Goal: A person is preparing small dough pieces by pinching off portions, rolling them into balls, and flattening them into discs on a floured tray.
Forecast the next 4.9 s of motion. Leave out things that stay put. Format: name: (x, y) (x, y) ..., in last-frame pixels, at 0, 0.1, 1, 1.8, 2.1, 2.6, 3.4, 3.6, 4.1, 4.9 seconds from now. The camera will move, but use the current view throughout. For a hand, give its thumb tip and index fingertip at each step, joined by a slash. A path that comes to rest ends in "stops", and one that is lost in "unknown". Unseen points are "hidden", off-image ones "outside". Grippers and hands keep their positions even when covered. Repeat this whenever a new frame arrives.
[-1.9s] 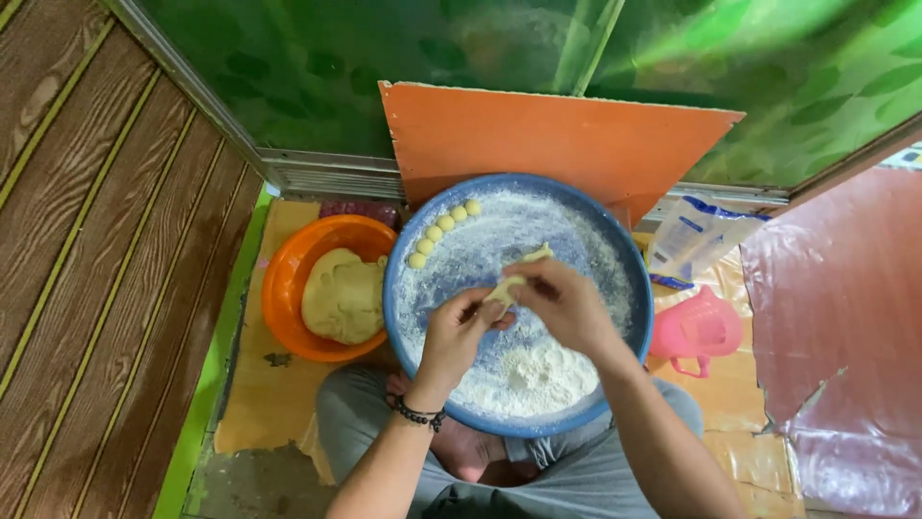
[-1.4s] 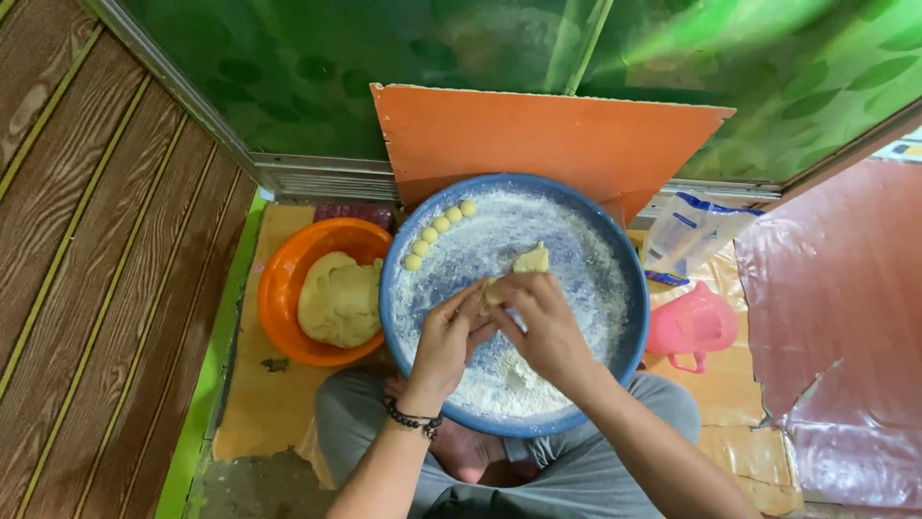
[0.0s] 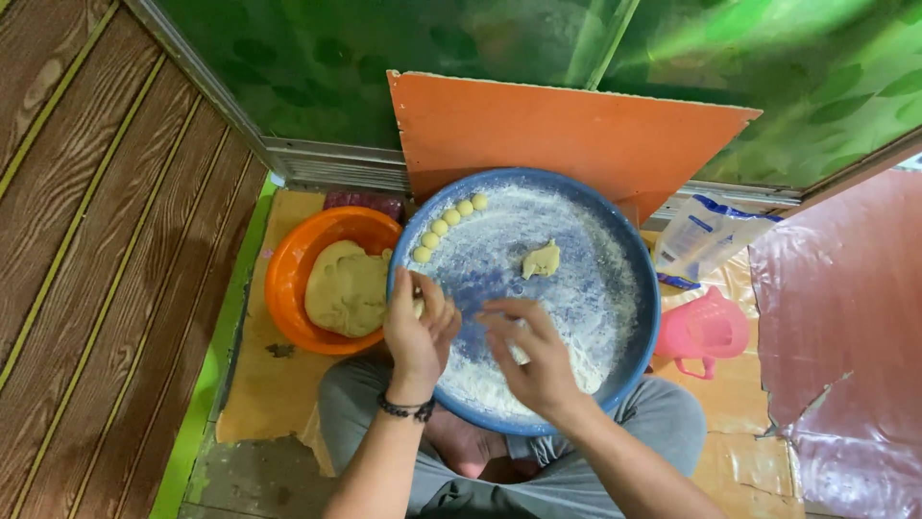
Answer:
left hand: (391, 265)/(426, 303) (412, 279)/(460, 294) (499, 312)/(503, 266) (497, 326)/(507, 284) (500, 325)/(522, 285) (484, 294)/(528, 263) (496, 319)/(517, 275) (486, 301)/(521, 269) (479, 382)/(519, 301) (469, 311)/(515, 289)
right hand: (489, 333)/(476, 319) (501, 314)/(493, 281) (486, 375)/(495, 269) (476, 401)/(470, 295) (519, 386)/(530, 291) (495, 401)/(510, 305) (488, 343)/(494, 261) (480, 382)/(475, 294) (484, 355)/(489, 280) (476, 356)/(488, 275)

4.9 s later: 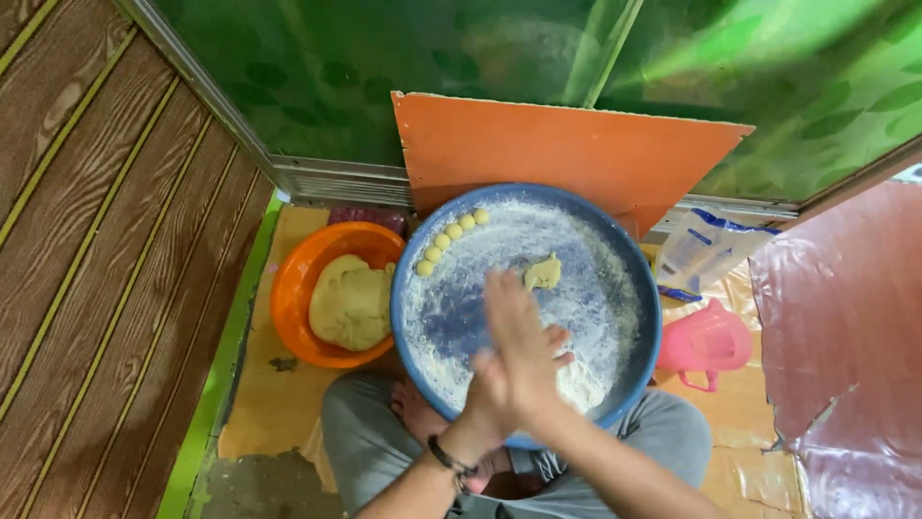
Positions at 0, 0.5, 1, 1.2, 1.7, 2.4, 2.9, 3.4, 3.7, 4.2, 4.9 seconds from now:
small pale yellow dough piece: hidden (504, 303) (522, 312) (513, 315) (495, 313) (511, 334) (512, 339) (514, 333) (493, 324) (493, 331) (507, 323)
left hand: (469, 317)/(514, 296) (497, 303)/(508, 282) (528, 329)/(533, 289) (509, 318)/(524, 299) (506, 324)/(499, 298) (508, 345)/(520, 311) (513, 349)/(526, 319) (504, 355)/(519, 312) (496, 332)/(493, 311) (501, 339)/(508, 338) (507, 350)/(513, 338)
right hand: (476, 359)/(488, 281) (540, 307)/(534, 276) (530, 319)/(522, 301) (518, 335)/(511, 309) (512, 328)/(503, 293) (504, 340)/(502, 347) (499, 345)/(492, 352) (508, 345)/(501, 343) (508, 344)/(505, 302) (508, 319)/(486, 303) (511, 297)/(496, 296)

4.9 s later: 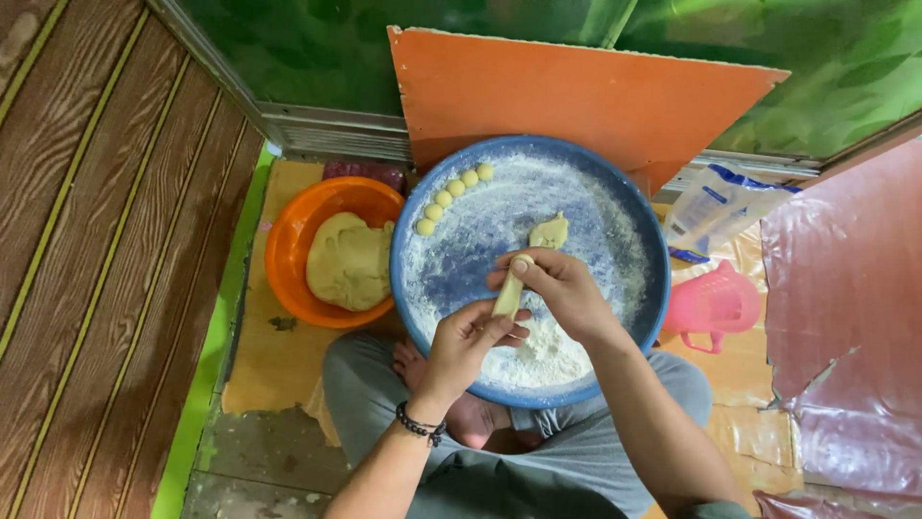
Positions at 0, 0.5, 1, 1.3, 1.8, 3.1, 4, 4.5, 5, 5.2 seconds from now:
small pale yellow dough piece: (510, 291) (505, 281) (499, 282) (514, 287) (508, 296) (496, 287) (510, 270) (507, 269) (485, 263) (484, 263)
left hand: (510, 319)/(516, 307) (503, 320)/(508, 305) (495, 319)/(503, 305) (500, 317)/(508, 302) (504, 332)/(510, 319) (496, 290)/(503, 277) (504, 302)/(513, 297) (508, 303)/(515, 298) (468, 276)/(489, 280) (480, 283)/(490, 280)
right hand: (515, 264)/(499, 263) (509, 237)/(497, 245) (505, 247)/(491, 247) (517, 255)/(495, 243) (510, 257)/(501, 252) (489, 300)/(483, 271) (512, 229)/(513, 239) (498, 224)/(506, 243) (482, 280)/(479, 264) (497, 292)/(491, 263)

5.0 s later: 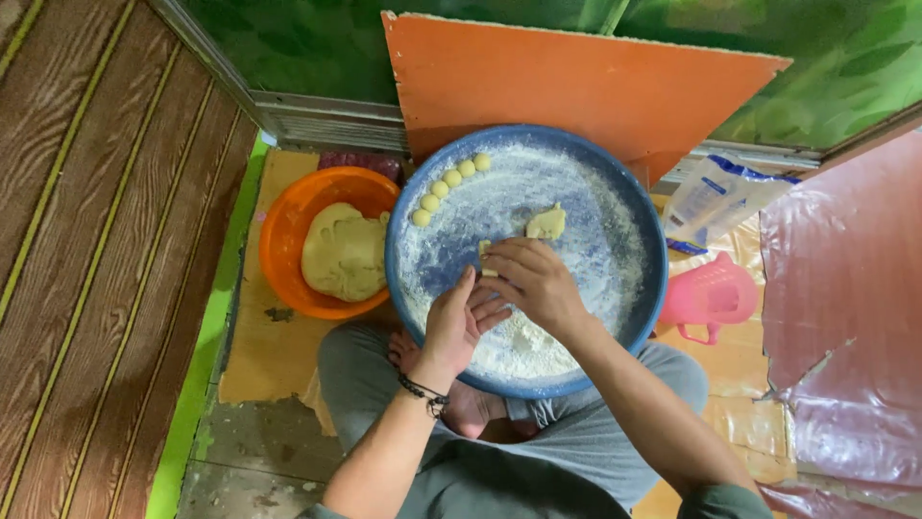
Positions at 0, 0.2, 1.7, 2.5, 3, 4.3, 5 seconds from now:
small pale yellow dough piece: (487, 259) (486, 260) (500, 280) (503, 276) (478, 280) (502, 282) (485, 271)
left hand: (469, 273)/(491, 277) (482, 280)/(492, 277) (501, 304)/(507, 297) (510, 310)/(514, 307) (478, 287)/(496, 293) (500, 310)/(500, 303) (476, 293)/(490, 286)
right hand: (483, 277)/(481, 260) (499, 288)/(493, 259) (507, 269)/(502, 248) (497, 237)/(504, 254) (487, 299)/(481, 287) (517, 256)/(509, 238) (485, 287)/(484, 271)

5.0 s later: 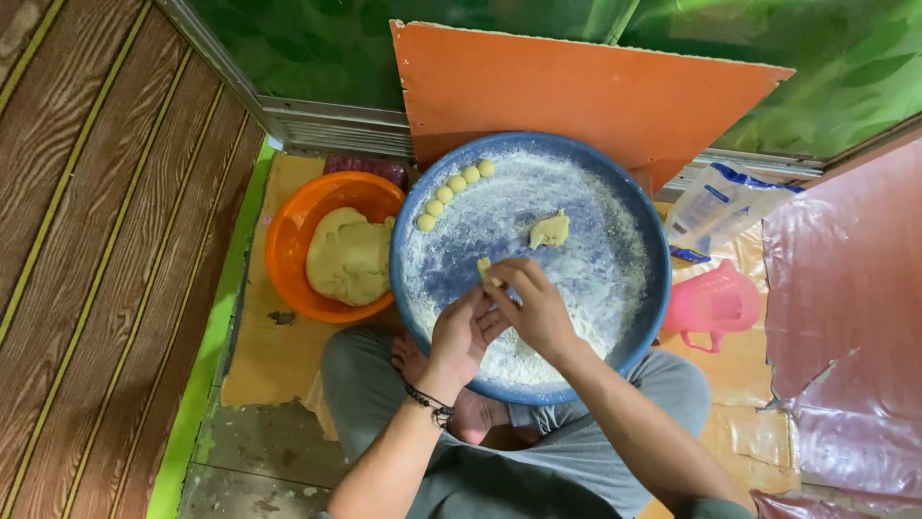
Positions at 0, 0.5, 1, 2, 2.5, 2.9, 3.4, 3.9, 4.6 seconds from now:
small pale yellow dough piece: (487, 271) (519, 270) (518, 273) (486, 314) hidden hidden hidden hidden hidden
left hand: (478, 292)/(492, 287) (489, 300)/(494, 276) (516, 293)/(512, 272) (461, 254)/(496, 233) (453, 282)/(530, 252) (534, 326)/(525, 266) (480, 269)/(529, 240) (510, 304)/(538, 263) (474, 283)/(514, 256)
right hand: (487, 286)/(486, 271) (544, 257)/(524, 251) (540, 256)/(526, 244) (515, 312)/(522, 228) (451, 411)/(443, 310) (481, 338)/(490, 247) (472, 371)/(470, 281) (460, 362)/(476, 266) (462, 353)/(470, 285)

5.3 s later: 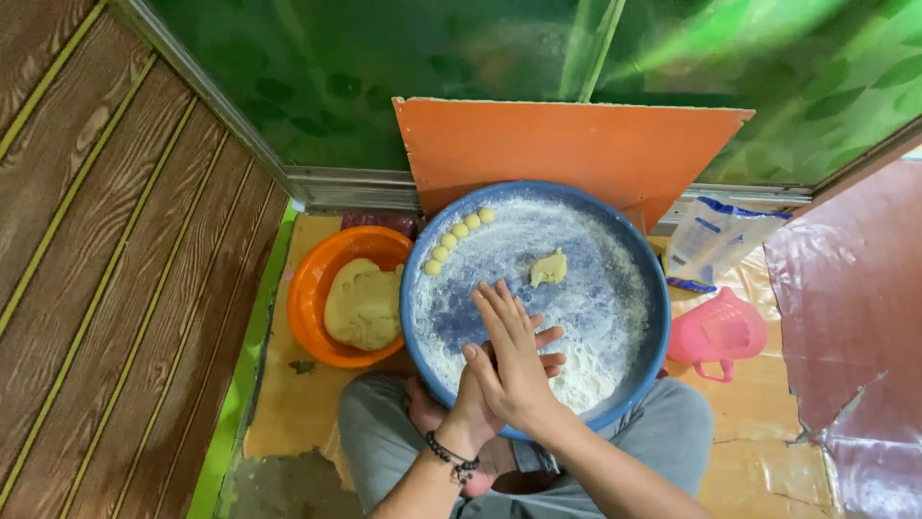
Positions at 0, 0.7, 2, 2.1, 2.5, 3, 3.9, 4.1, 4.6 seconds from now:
left hand: (503, 328)/(535, 312) (469, 323)/(518, 298) (474, 341)/(498, 311) (476, 350)/(522, 316) (459, 314)/(494, 289) (459, 334)/(505, 301) (489, 323)/(556, 324) (497, 315)/(536, 297) (450, 311)/(507, 290)
right hand: (466, 358)/(468, 295) (451, 392)/(448, 322) (459, 344)/(468, 284) (451, 349)/(453, 292) (456, 365)/(449, 315) (440, 393)/(436, 329) (457, 379)/(460, 316) (486, 338)/(492, 286) (463, 373)/(462, 321)

